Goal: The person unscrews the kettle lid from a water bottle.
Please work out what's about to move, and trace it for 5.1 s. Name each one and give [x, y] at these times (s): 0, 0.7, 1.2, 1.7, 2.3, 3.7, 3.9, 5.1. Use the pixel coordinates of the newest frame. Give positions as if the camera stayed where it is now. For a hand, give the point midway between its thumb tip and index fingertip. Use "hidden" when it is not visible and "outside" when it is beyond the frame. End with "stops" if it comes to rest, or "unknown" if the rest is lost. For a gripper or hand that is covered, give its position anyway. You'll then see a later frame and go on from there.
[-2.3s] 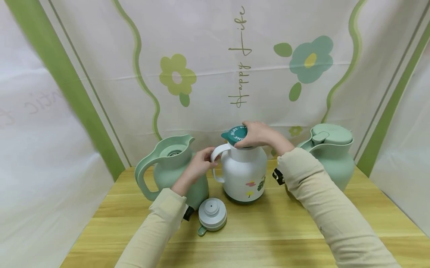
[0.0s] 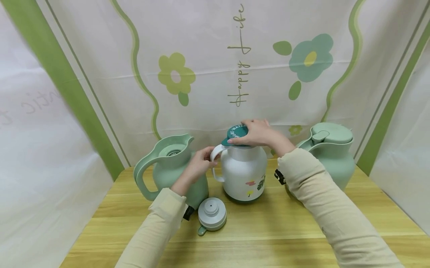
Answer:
teal and white kettle lid: [241, 136] [240, 135] [240, 135] [240, 135] [240, 134] [246, 127] [247, 127] [252, 127]
right hand: [237, 131] [235, 131] [238, 131] [237, 129] [239, 132] [242, 121] [242, 119] [247, 116]

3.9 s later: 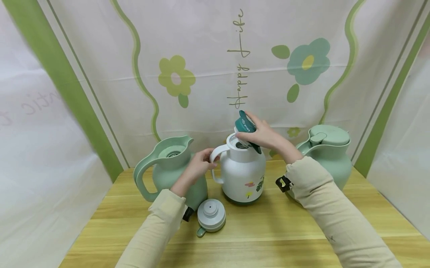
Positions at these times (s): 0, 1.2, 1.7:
teal and white kettle lid: [247, 129] [252, 128] [256, 128]
right hand: [242, 121] [246, 118] [253, 115]

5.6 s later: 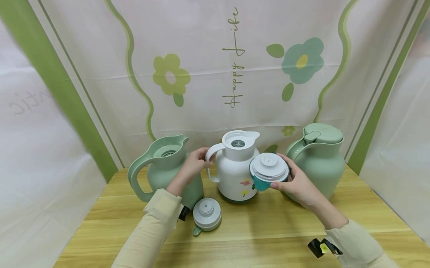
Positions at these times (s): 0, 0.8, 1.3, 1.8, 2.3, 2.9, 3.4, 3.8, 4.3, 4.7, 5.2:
teal and white kettle lid: [269, 170] [263, 203] [264, 208] [267, 210] stops
left hand: [213, 158] [213, 158] [213, 158] [213, 158] [213, 159] [213, 157] [211, 148] [228, 154] [265, 169] [279, 167] [288, 166]
right hand: [274, 168] [266, 201] [266, 209] [270, 211] [271, 214] [272, 216] [274, 205] [293, 178] [333, 133] [333, 123] [326, 125]

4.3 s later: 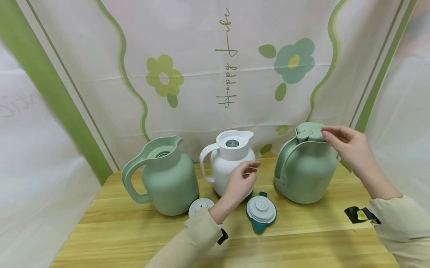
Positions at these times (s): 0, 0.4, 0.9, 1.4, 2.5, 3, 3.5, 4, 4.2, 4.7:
left hand: [258, 169] [273, 166] [281, 164] [290, 161] [279, 152] [279, 150] [279, 151] [279, 150] [278, 150] [280, 145]
right hand: [323, 132] [324, 122] [317, 124] [317, 125] [304, 128] [305, 129] [304, 131] [305, 131] [308, 130] [312, 129]

